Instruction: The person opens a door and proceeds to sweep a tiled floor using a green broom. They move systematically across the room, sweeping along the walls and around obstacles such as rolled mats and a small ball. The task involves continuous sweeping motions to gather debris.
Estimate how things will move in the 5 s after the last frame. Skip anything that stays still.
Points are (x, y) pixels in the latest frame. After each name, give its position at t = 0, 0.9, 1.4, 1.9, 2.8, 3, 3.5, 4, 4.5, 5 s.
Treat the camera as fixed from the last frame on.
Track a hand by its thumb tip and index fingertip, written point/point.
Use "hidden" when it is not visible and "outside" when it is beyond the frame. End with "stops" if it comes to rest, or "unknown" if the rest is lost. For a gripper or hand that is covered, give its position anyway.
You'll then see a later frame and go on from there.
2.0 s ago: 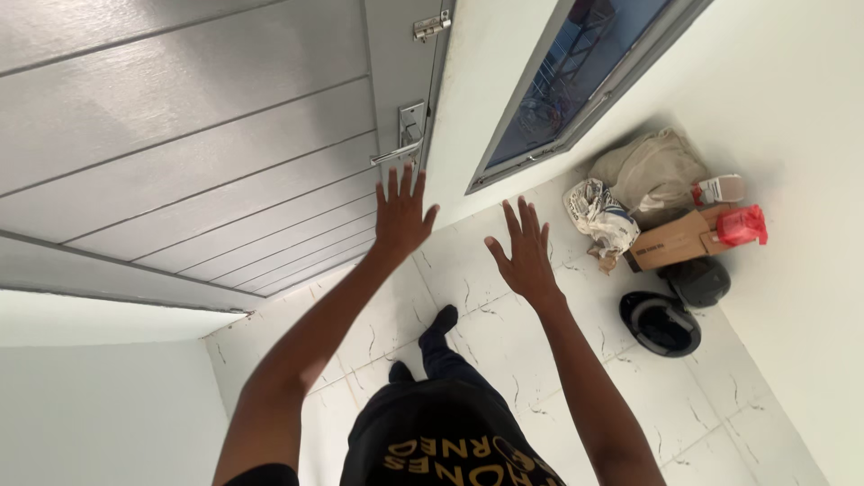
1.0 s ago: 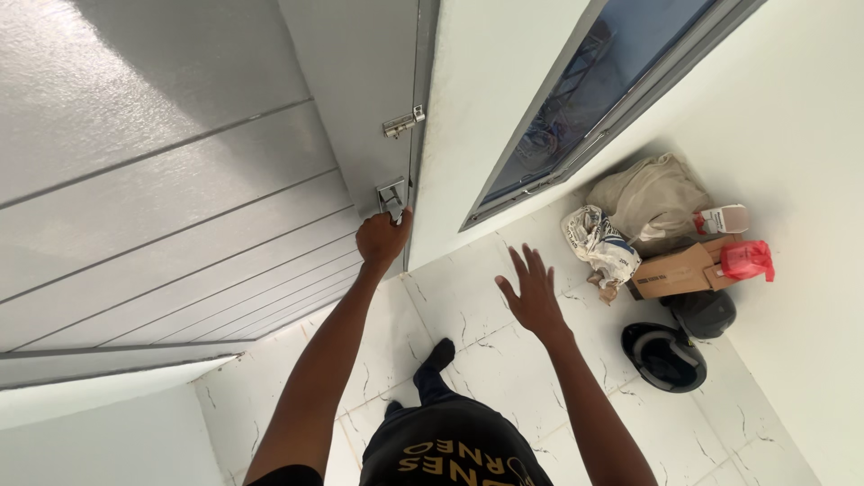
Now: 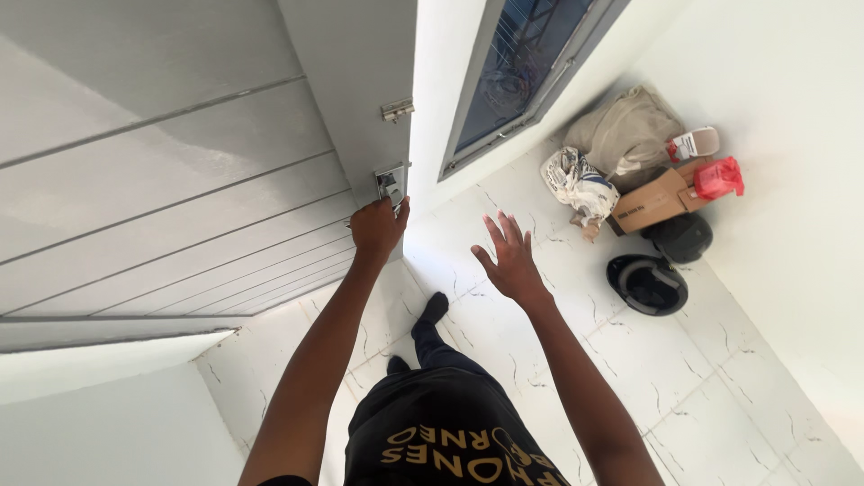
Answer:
gray paneled door: (236, 175) (253, 271) (276, 342) (263, 453) outside outside outside outside outside outside
left hand: (406, 200)/(388, 221) (432, 320)/(412, 332) (426, 417)/(409, 410) outside outside outside outside outside outside outside
right hand: (473, 249)/(487, 217) (472, 343)/(485, 301) (501, 427)/(510, 379) outside/(456, 460) outside outside outside outside outside outside

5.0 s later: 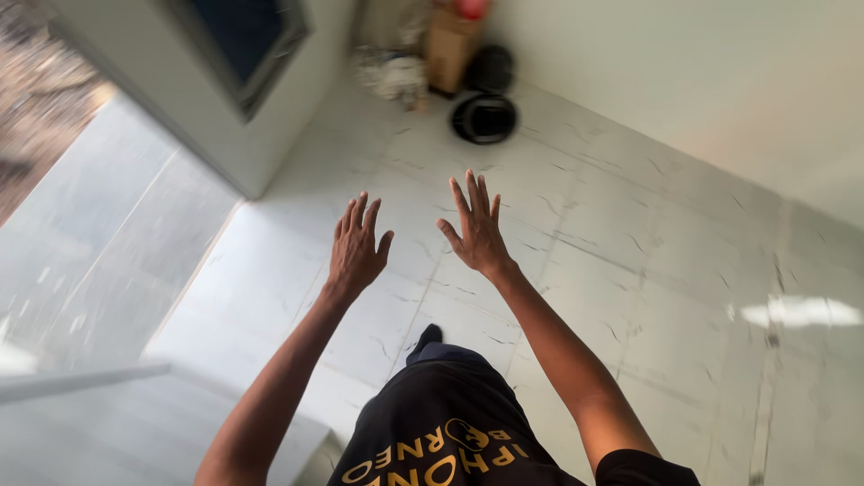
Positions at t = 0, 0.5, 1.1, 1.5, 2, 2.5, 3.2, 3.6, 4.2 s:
left hand: (390, 233)/(375, 200) (547, 191)/(562, 156) (588, 302)/(628, 290) (561, 466)/(606, 484) outside outside outside outside outside
right hand: (437, 221)/(454, 178) (577, 222)/(620, 201) (592, 357)/(648, 379) outside outside outside outside outside outside

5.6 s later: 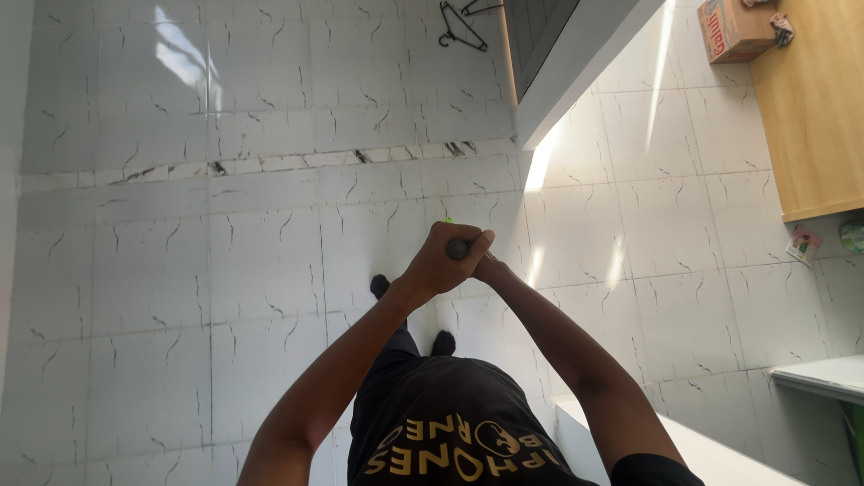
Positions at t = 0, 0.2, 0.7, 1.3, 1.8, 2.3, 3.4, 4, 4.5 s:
green broom with gray handle: (455, 243) (436, 225) (385, 148) (372, 97) (410, 4) outside outside outside outside
left hand: (489, 237)/(481, 259) (461, 190)/(447, 217) (401, 129)/(378, 148) (297, 30)/(303, 76) outside outside outside outside outside
right hand: (437, 251)/(438, 246) (425, 228)/(430, 221) (384, 167)/(383, 171) (386, 129)/(389, 128) (412, 52)/(412, 54) outside outside outside outside

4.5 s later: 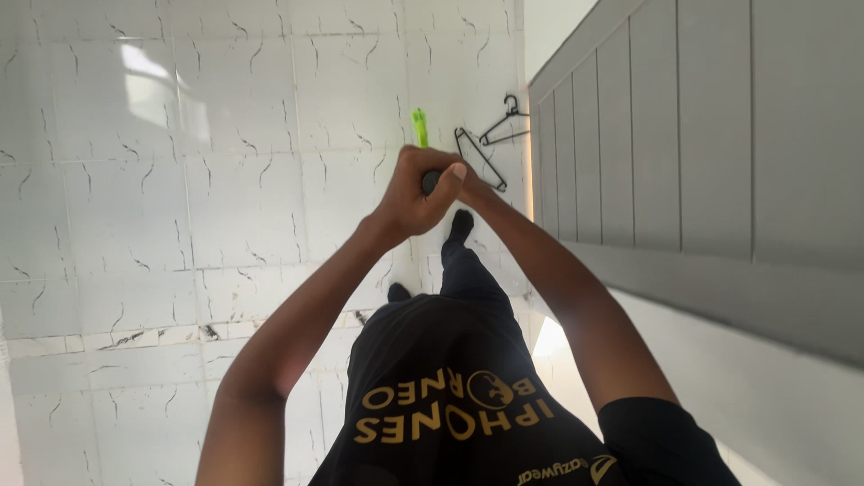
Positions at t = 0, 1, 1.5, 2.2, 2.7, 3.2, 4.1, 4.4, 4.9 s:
green broom with gray handle: (428, 162) (503, 61) (520, 22) (500, 37) (481, 50) (524, 86) (542, 137) (533, 126) (500, 83)
black clothes hanger: (479, 159) (479, 159) (546, 32) (526, 20) (526, 20) (586, 56) (585, 92) (602, 86) (518, 143)
black clothes hanger: (506, 126) (538, 69) (540, 62) (540, 98) (552, 146) (552, 146) hidden hidden hidden
left hand: (459, 169)/(455, 190) (517, 13)/(514, 38) (530, 6)/(520, 24) outside outside/(491, 20) (512, 85)/(502, 98) (536, 134)/(529, 148) (532, 114)/(521, 129) (546, 67)/(532, 94)
right hand: (423, 172)/(421, 167) (477, 100)/(485, 101) (492, 55)/(499, 55) (489, 83)/(492, 83) (461, 116)/(466, 101) (496, 121)/(498, 120) (513, 164)/(515, 162) (504, 153)/(504, 151) (483, 113)/(482, 110)

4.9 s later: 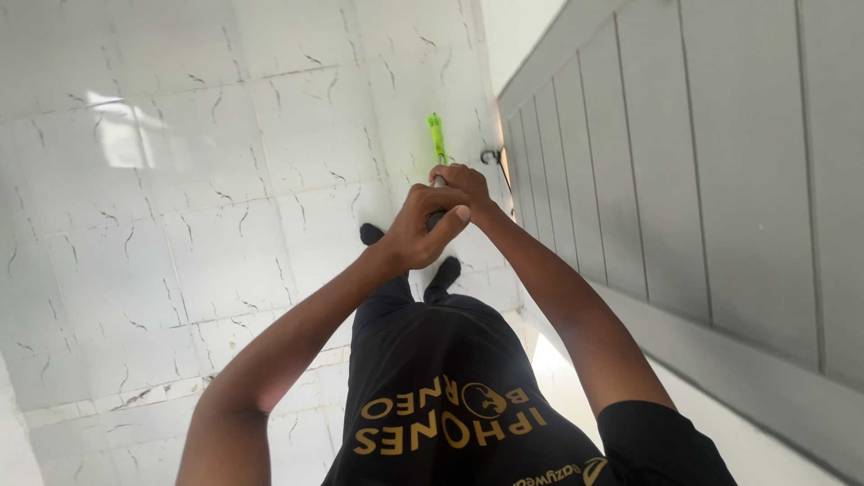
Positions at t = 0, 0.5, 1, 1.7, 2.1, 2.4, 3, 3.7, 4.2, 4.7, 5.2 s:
green broom with gray handle: (439, 181) (357, 114) (272, 22) outside outside outside outside outside outside outside outside
left hand: (463, 211)/(457, 228) (341, 92)/(332, 130) outside/(209, 25) outside outside outside outside outside outside outside outside
right hand: (435, 187)/(435, 184) (375, 134)/(387, 130) (303, 59)/(319, 51) outside outside outside outside outside outside outside outside

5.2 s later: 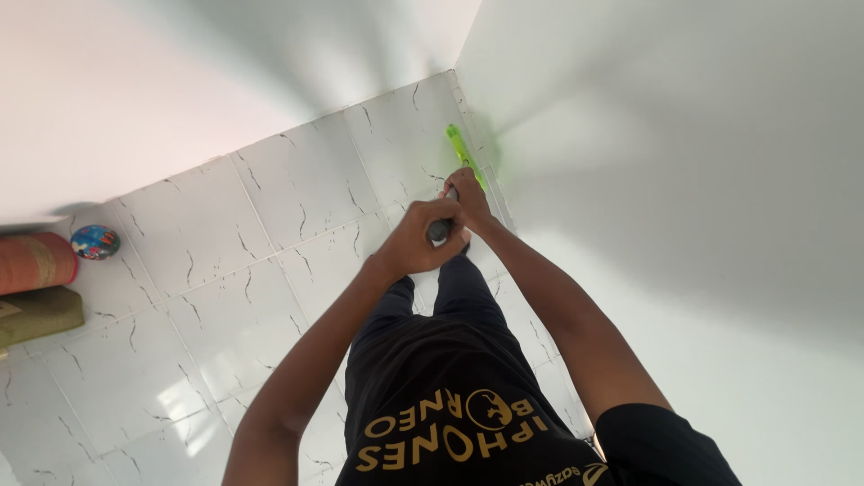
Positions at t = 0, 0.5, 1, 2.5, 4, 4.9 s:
green broom with gray handle: (451, 194) (463, 132) (479, 60) (453, 54) (436, 88) (404, 103)
left hand: (465, 234)/(458, 233) (480, 149)/(466, 160) (503, 34)/(495, 52) outside/(469, 31) (452, 72)/(448, 95) (444, 98)/(437, 131)
right hand: (443, 195)/(448, 191) (448, 142)/(454, 138) (458, 87)/(463, 83) (435, 92)/(434, 91) (423, 115)/(423, 115) (401, 134)/(401, 130)

